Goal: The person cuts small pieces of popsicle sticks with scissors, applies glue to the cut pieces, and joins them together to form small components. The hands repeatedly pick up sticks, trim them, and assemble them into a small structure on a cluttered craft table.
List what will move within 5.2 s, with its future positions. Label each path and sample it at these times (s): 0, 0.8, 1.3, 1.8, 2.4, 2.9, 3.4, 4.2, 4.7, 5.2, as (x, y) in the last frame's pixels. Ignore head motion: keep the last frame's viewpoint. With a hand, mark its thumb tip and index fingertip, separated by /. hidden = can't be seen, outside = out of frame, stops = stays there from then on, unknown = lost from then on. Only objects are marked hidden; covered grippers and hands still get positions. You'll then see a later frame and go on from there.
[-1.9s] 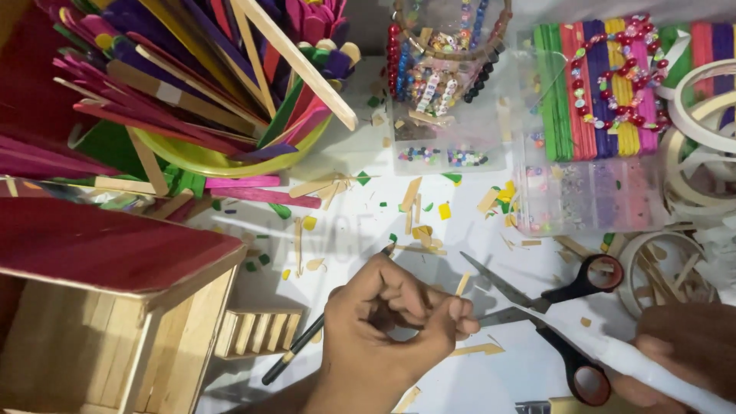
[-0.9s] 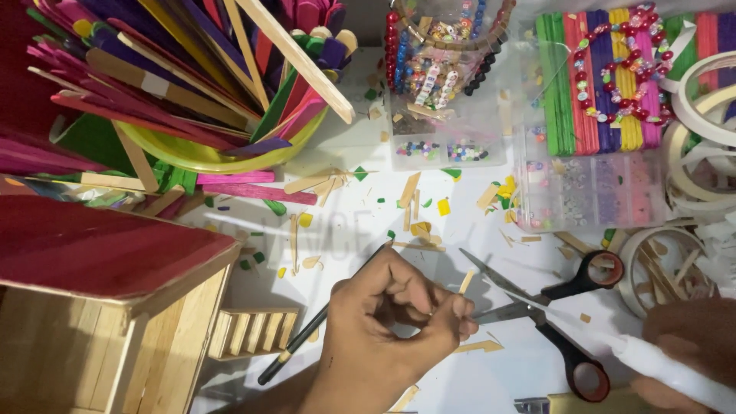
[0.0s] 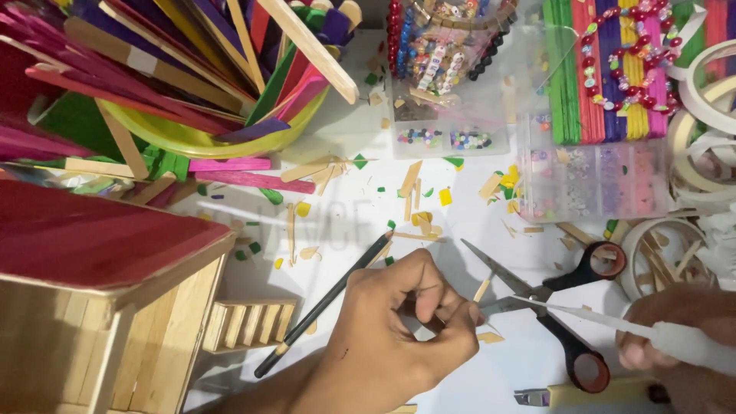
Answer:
white glue bottle with long nozzle: (681, 342) (674, 350) (668, 348) (665, 348) (669, 348) (669, 346) (671, 347) (666, 348) (689, 347) hidden
right hand: (642, 341)/(631, 353) (650, 348)/(629, 358) (650, 350)/(623, 355) (643, 346)/(617, 353) (674, 318)/(621, 355) (650, 336)/(618, 345) (679, 306)/(619, 359) (637, 366)/(618, 351) (636, 338)/(633, 351) (646, 298)/(666, 179)

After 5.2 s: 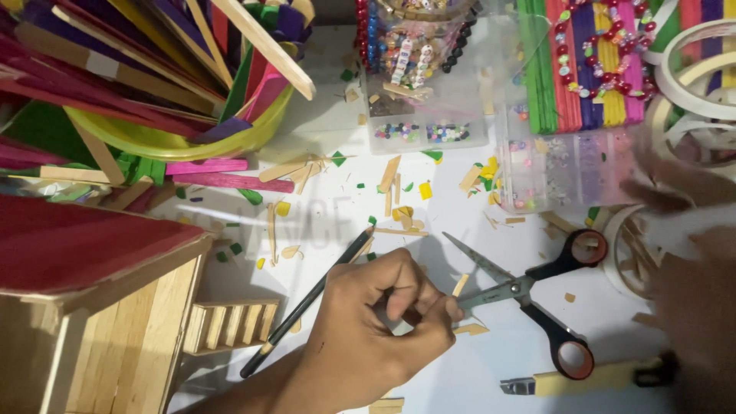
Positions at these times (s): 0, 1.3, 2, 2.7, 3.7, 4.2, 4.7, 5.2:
long wooden strip with angled ends: (469, 329) hidden (472, 340) (534, 291) (557, 303) (508, 286) (495, 281) (484, 280)
left hand: (443, 316)/(388, 319) (442, 310)/(384, 315) (438, 310)/(382, 312) (439, 309)/(382, 311) (445, 307)/(383, 313) (448, 301)/(386, 314) stops
right hand: (631, 284)/(647, 165) (474, 354)/(469, 329) (486, 343)/(476, 328) (561, 301)/(554, 308) (542, 315)/(545, 301) (511, 291)/(522, 279) (508, 297)/(511, 277) (499, 295)/(503, 273)

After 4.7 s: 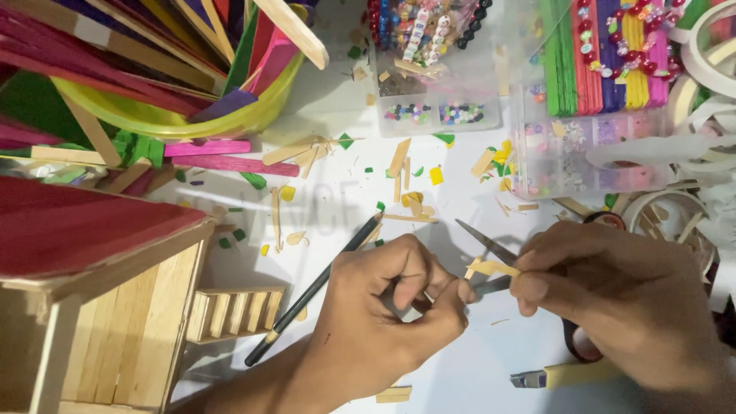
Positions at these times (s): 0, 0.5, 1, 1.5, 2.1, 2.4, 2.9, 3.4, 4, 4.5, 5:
short wooden stick piece: (471, 270) (469, 275) (471, 276) (473, 279) (475, 286) stops
left hand: (463, 291)/(395, 304) (461, 293)/(397, 308) (467, 296)/(426, 281) (472, 296)/(467, 253) (471, 302)/(467, 270) (472, 303)/(470, 270) (473, 305)/(470, 271) (473, 306)/(473, 270) (470, 311)/(473, 267) (473, 310)/(474, 267) (477, 302)/(473, 267)
right hand: (518, 287)/(521, 266) (509, 284)/(513, 262) (513, 283)/(507, 257) (521, 286)/(505, 236) (524, 289)/(504, 249) (520, 292)/(497, 250) (521, 292)/(498, 251) (520, 291)/(497, 255) (514, 290)/(489, 252) stops

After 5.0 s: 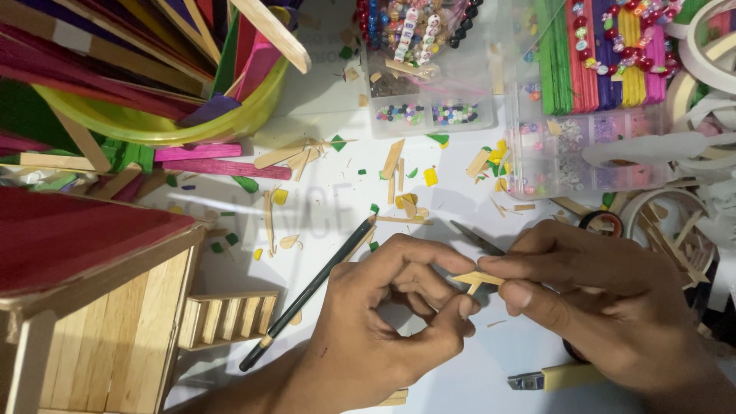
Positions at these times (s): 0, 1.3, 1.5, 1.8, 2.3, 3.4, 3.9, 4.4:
long wooden strip with angled ends: (495, 279) (496, 276) (517, 280) (517, 282) (520, 282) (522, 302) stops
left hand: (470, 306)/(466, 270) (472, 307)/(469, 265) (473, 309)/(469, 269) (475, 314)/(471, 268) (483, 313)/(469, 258) (465, 312)/(468, 310) (466, 310)/(458, 300) (466, 305)/(459, 301)
right hand: (507, 288)/(484, 249) (505, 277)/(485, 263) (503, 278)/(487, 270) (506, 279)/(490, 271) (507, 280)/(492, 272) (491, 299)/(481, 292) stops

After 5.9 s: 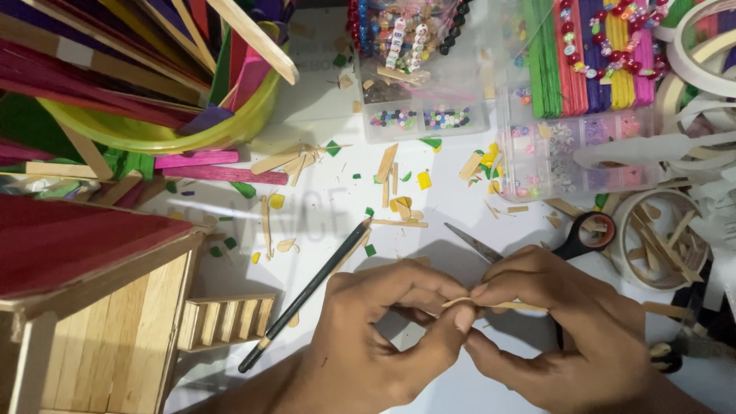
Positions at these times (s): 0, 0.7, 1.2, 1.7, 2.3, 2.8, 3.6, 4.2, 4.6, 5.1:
black and red scissors: (495, 256) (495, 256) (495, 256) (495, 256) (495, 256) (495, 256) (495, 256) (495, 256) (495, 256) (570, 318)
short wooden stick piece: hidden hidden (466, 326) hidden hidden (465, 319) (417, 371) (418, 364) stops
long wooden strip with angled ends: (506, 305) (488, 305) (488, 309) (506, 294) (482, 297) (501, 310) (438, 354) (437, 338) stops
left hand: (468, 310)/(468, 299) (463, 306)/(456, 306) (464, 313)/(453, 287) (454, 299)/(441, 279) (454, 302)/(428, 281) (470, 317)/(450, 277) outside (353, 395)/outside outside outside
right hand: (459, 326)/(478, 293) (484, 307)/(485, 294) (491, 315)/(494, 307) (496, 299)/(495, 287) (503, 299)/(505, 296) (526, 312)/(522, 315) (460, 368)/(470, 355) (524, 305)/(530, 275) (556, 330)/(537, 271) (567, 332)/(535, 264)

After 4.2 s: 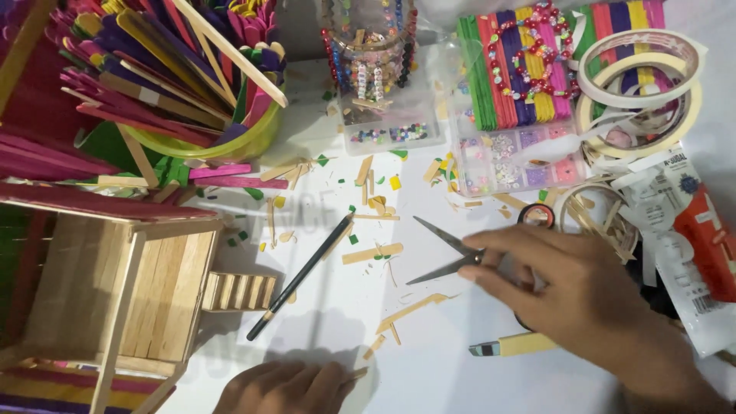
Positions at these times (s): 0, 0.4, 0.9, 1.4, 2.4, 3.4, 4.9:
black and red scissors: (473, 258) (473, 258) (478, 259) (471, 261) (530, 249) (449, 283) (464, 292)
tiny wooden stick piece: hidden hidden hidden (401, 252) (385, 234) (367, 224) (368, 226)
left hand: (340, 362)/(320, 396) (341, 365)/(310, 395) (425, 339)/(429, 327) (400, 256)/(403, 241) (384, 244)/(379, 227) (369, 239)/(360, 224) (368, 245)/(361, 230)
right hand: (470, 272)/(472, 247) (510, 303)/(489, 253) (522, 306)/(487, 247) (517, 305)/(489, 255) (538, 328)/(536, 236) (449, 357)/(447, 271) (472, 367)/(456, 292)

